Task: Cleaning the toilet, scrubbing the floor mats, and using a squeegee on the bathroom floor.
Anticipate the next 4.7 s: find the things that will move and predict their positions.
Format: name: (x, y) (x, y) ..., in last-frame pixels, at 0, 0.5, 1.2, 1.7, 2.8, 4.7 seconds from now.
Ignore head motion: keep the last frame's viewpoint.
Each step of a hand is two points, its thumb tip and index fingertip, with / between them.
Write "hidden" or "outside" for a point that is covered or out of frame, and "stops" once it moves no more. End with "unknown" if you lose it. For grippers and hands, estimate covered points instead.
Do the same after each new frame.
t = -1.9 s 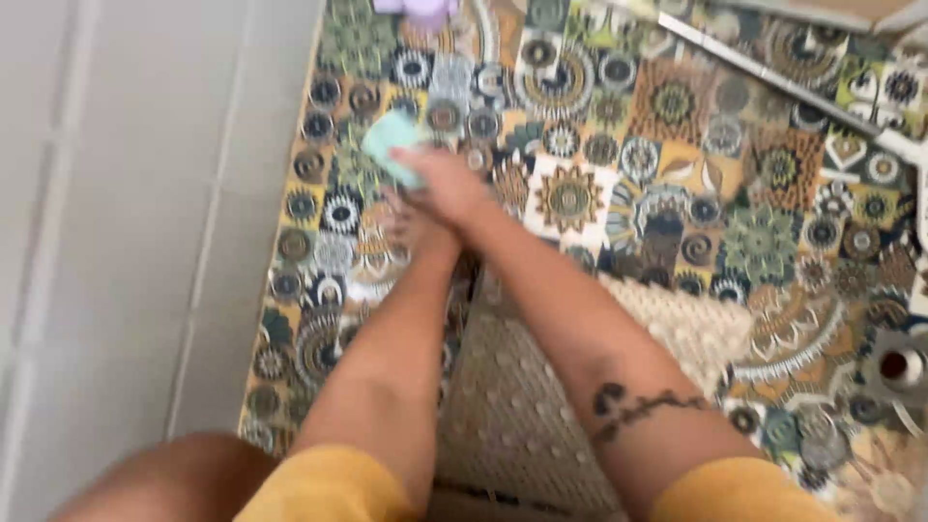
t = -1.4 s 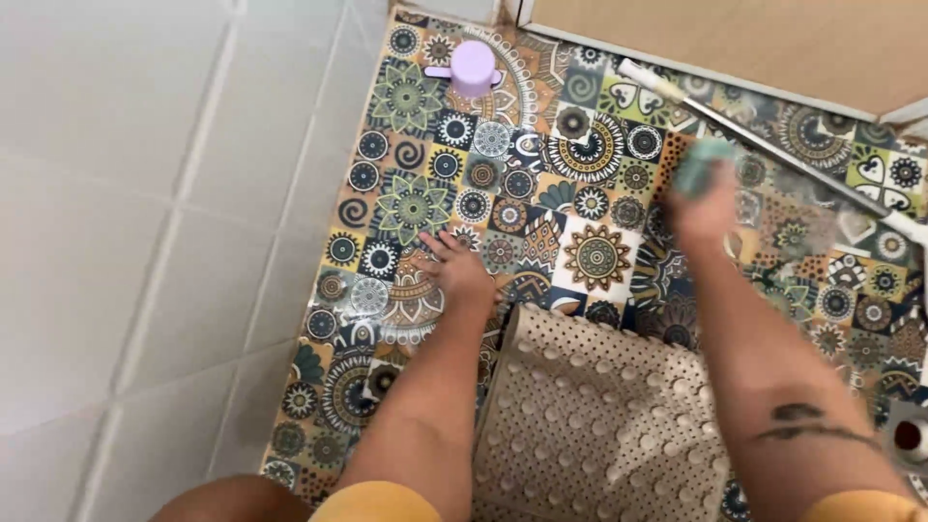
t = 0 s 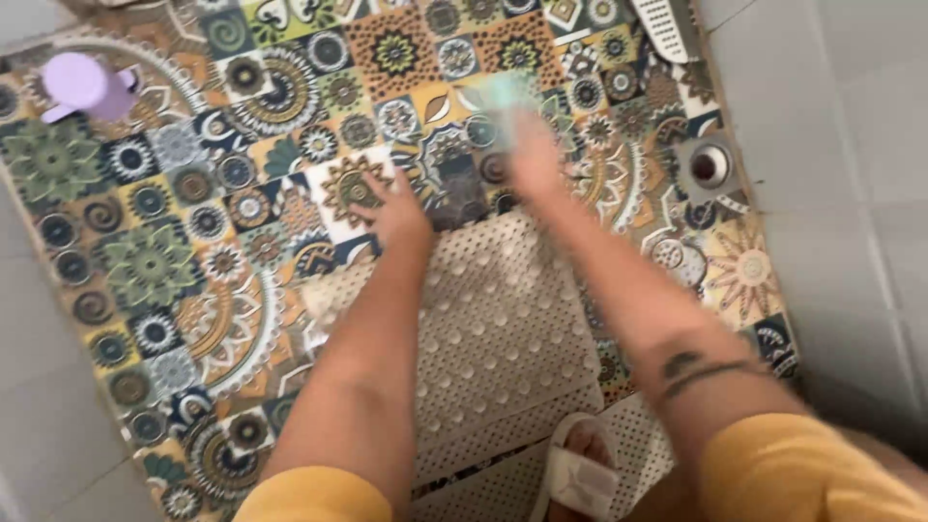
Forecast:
mint green scrub brush: (502, 104) (661, 81) (442, 91) (553, 17) (391, 97) (391, 97)
long-handled floor squeegee: (660, 26) (660, 26) (660, 26) (660, 26) outside outside
left hand: (412, 215)/(398, 168) (398, 214)/(390, 161) (395, 209)/(387, 160) (395, 215)/(385, 165) (396, 201)/(387, 161) (389, 188)/(382, 150)
right hand: (504, 161)/(523, 120) (608, 116)/(635, 73) (462, 141)/(450, 97) (528, 74)/(541, 19) outside unknown

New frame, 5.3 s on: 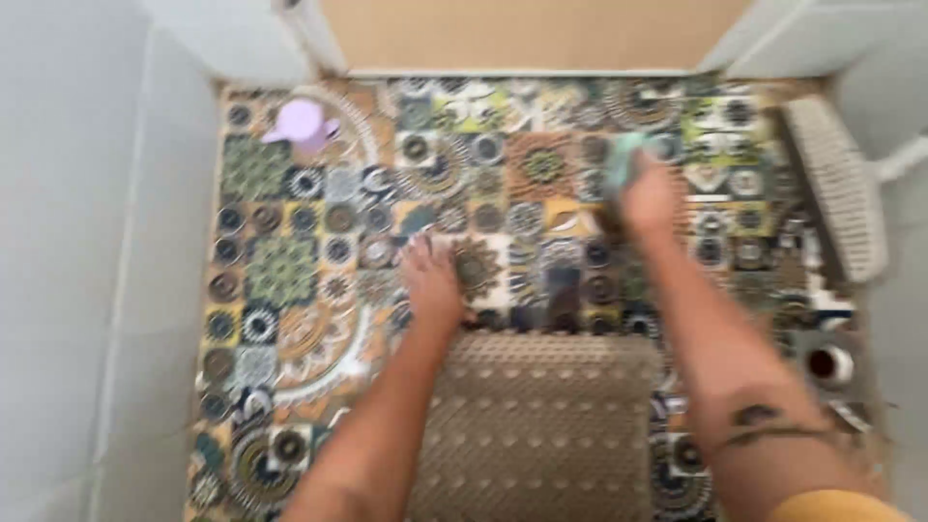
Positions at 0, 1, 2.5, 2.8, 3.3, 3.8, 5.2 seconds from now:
mint green scrub brush: (628, 167) (491, 201) (440, 178) (283, 247) (286, 208) (237, 167) (528, 138)
left hand: (475, 307)/(445, 238) (401, 292)/(390, 242) (269, 212)/(251, 196) (249, 228)/(235, 212) (234, 256)/(220, 243) (308, 310)/(250, 290) (403, 277)/(376, 213)
right hand: (614, 175)/(623, 146) (511, 242)/(510, 195) (427, 223)/(435, 212) (306, 281)/(294, 253) (312, 246)/(298, 226) (260, 217)/(231, 171) (511, 182)/(524, 146)

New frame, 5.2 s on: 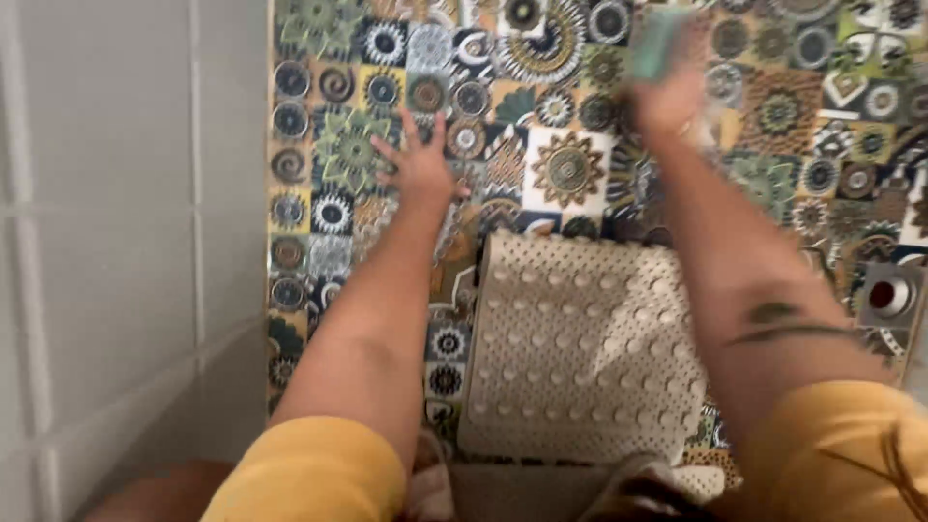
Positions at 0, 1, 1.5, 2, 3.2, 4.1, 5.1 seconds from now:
mint green scrub brush: (657, 43) (809, 47) (637, 121) (800, 261) (887, 347) (925, 417) (884, 394)
beige suction-cup bath mat: (587, 348) (587, 348) (587, 348) (587, 348) (600, 397) (591, 399) (584, 395)
left hand: (467, 202)/(440, 122) (455, 202)/(427, 111) (456, 211)/(433, 121) (467, 185)/(446, 130) (666, 421)/(684, 372) (661, 414)/(687, 368) (662, 410)/(683, 362)
right hand: (618, 101)/(647, 55) (764, 71)/(815, 42) (627, 186)/(649, 140) (765, 297)/(835, 264) (814, 345)/(886, 335) (864, 407)/outside (818, 406)/(894, 408)

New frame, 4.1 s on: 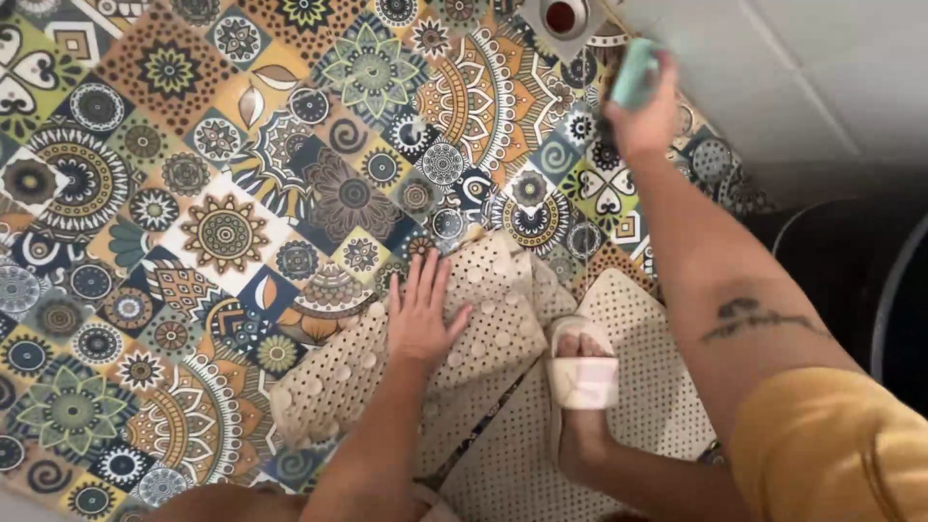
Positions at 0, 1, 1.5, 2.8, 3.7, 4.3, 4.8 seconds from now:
mint green scrub brush: (634, 75) (585, 99) (601, 143) (376, 144) (138, 303) (171, 448) outside
beige suction-cup bath mat: (420, 345) (419, 346) (462, 352) (426, 354) (431, 372) (416, 333) (448, 337)
left hand: (468, 301)/(442, 253) (467, 297)/(439, 250) (536, 220)/(535, 149) (429, 362)/(390, 297) (431, 344)/(417, 315) (396, 353)/(341, 341) (357, 356)/(303, 378)
right hand: (597, 116)/(639, 65) (566, 156)/(599, 101) (585, 187)/(621, 140) (404, 197)/(388, 131) (204, 335)/(144, 298) (225, 411)/(142, 439) (283, 512)/outside

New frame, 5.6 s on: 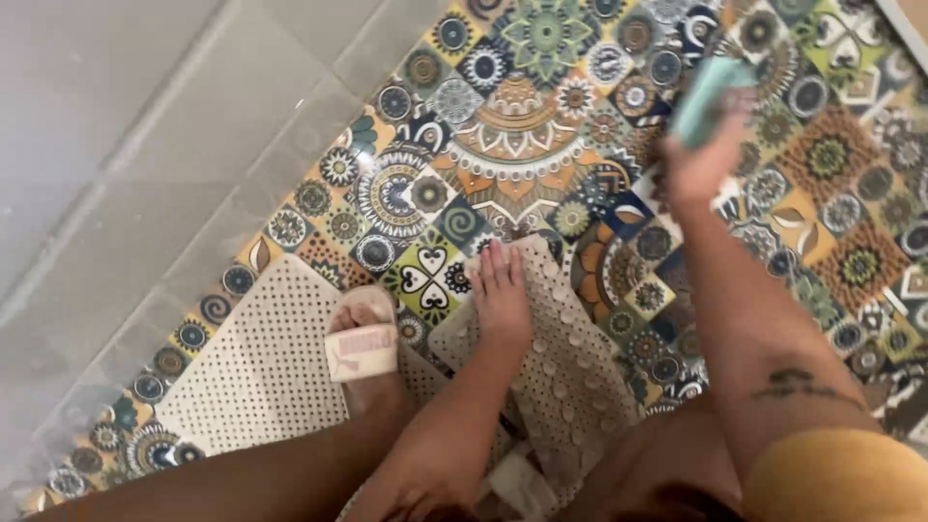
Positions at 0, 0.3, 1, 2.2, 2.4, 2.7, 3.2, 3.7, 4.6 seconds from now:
mint green scrub brush: (709, 101) (666, 194) (770, 59) (715, 321) (725, 440) (718, 425) outside outside (732, 481)
beige suction-cup bath mat: (551, 355) (572, 379) (600, 378) (553, 396) (554, 394) (546, 380) (570, 388) (571, 386) (564, 396)
left hand: (504, 309)/(509, 251) (525, 296)/(548, 233) (552, 334)/(576, 239) (529, 343)/(557, 246) (529, 340)/(559, 243) (520, 334)/(569, 280) (544, 428)/(603, 373) (548, 426)/(607, 370) (575, 368)/(588, 347)
right hand: (647, 151)/(681, 117) (658, 235)/(679, 210) (722, 113)/(760, 91) (685, 351)/(692, 358) (694, 430)/(757, 450) (682, 431)/(731, 439) outside (672, 506)/outside outside

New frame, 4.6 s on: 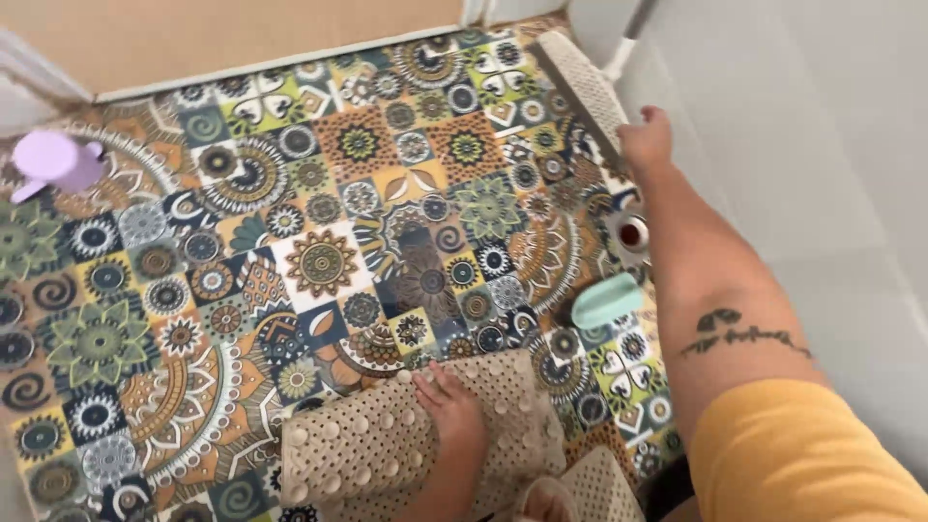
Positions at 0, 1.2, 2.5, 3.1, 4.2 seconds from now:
long-handled floor squeegee: (606, 80) (445, 177) (272, 276) (297, 313) (420, 234)
left hand: (456, 394)/(441, 372) (451, 238)/(356, 180) (176, 377)/(184, 369) (238, 317)/(230, 314) (398, 215)/(383, 208)
right hand: (623, 129)/(646, 109) (465, 321)/(461, 306) (524, 272)/(514, 238) (369, 367)/(358, 343) (511, 292)/(479, 277)

